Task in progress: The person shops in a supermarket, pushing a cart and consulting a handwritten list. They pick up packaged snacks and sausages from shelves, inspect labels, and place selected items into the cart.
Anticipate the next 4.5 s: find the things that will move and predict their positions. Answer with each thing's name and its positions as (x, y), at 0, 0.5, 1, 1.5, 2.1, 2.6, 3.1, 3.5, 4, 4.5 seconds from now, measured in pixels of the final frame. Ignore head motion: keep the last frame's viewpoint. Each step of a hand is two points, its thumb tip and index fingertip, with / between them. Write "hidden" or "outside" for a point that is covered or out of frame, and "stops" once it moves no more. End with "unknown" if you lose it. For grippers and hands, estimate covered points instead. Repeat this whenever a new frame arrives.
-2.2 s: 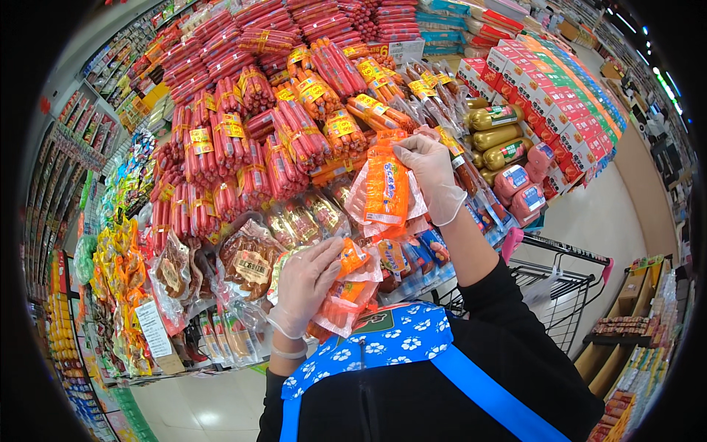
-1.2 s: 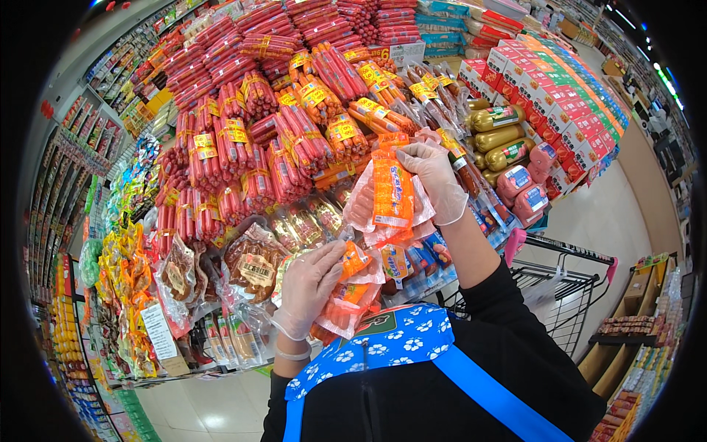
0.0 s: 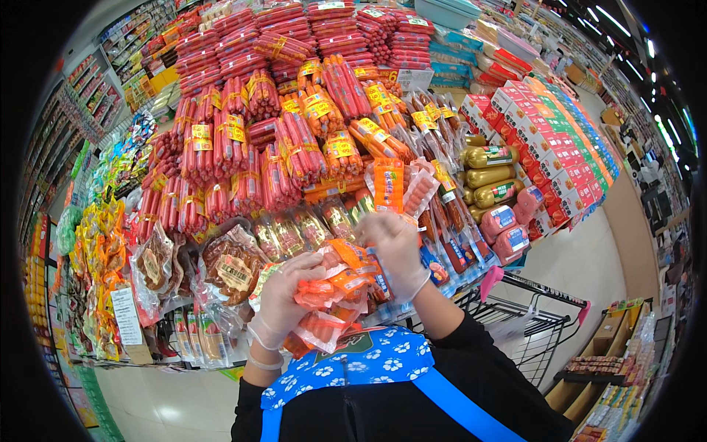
small bunch of orange sausage packs: (400, 188) (398, 192) (403, 207) (407, 221) (386, 259) (394, 269) (399, 261) (398, 262) (397, 262) (386, 261)
right hand: (364, 225)/(360, 223) (415, 183)/(427, 171) (430, 168)/(425, 167) (451, 181)/(435, 183) (379, 274)/(376, 265) (417, 282)/(422, 259) (431, 259)/(426, 258) (429, 260)/(422, 257) (427, 263)/(419, 261) (390, 291)/(413, 240)

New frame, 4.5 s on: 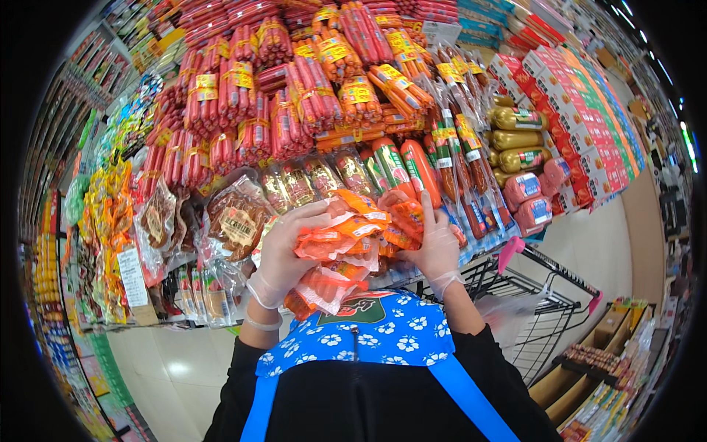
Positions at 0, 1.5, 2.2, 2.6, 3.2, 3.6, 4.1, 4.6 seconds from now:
large bunch of orange sausage packs: (337, 245) (336, 235) (345, 234) (346, 233) (352, 228) (353, 227) (350, 227) (364, 225)
left hand: (326, 249)/(326, 220) (316, 277)/(282, 247) (319, 284)/(295, 247) (317, 286)/(291, 248) (339, 281)/(291, 246) (324, 278)/(293, 241) (327, 281)/(304, 235) (333, 296)/(306, 231)
right hand: (404, 251)/(432, 197) (388, 223)/(381, 186) (369, 167)/(375, 156) (393, 182)/(394, 175) (397, 188)/(395, 171) (402, 189)/(396, 175) (402, 181)/(393, 179) (404, 201)/(410, 180)

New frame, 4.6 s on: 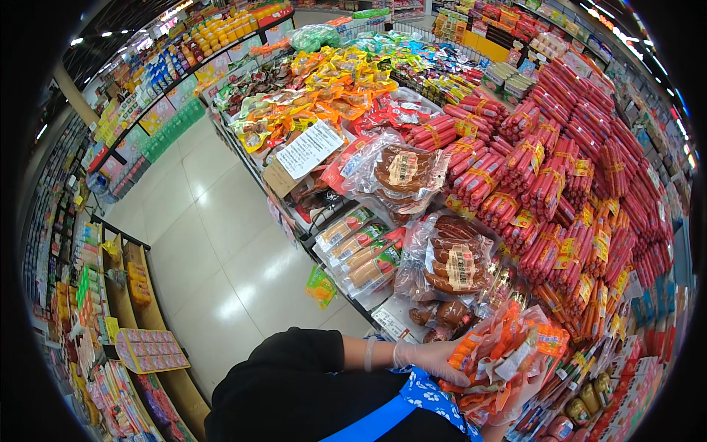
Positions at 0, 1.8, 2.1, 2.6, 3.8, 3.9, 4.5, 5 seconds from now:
large bunch of orange sausage packs: (508, 360) (514, 345) (544, 341) (642, 351) (619, 341) stops
left hand: (467, 384)/(490, 327) (472, 382)/(491, 359) (513, 384)/(526, 349) (629, 368)/(633, 360) (478, 347)/(482, 347) (473, 347)/(477, 348) (460, 391)/(464, 394) (440, 358)/(494, 359)
right hand: (523, 367)/(536, 359) (531, 353)/(534, 353) (558, 351)/(561, 349) (652, 353)/(650, 352) outside outside outside outside

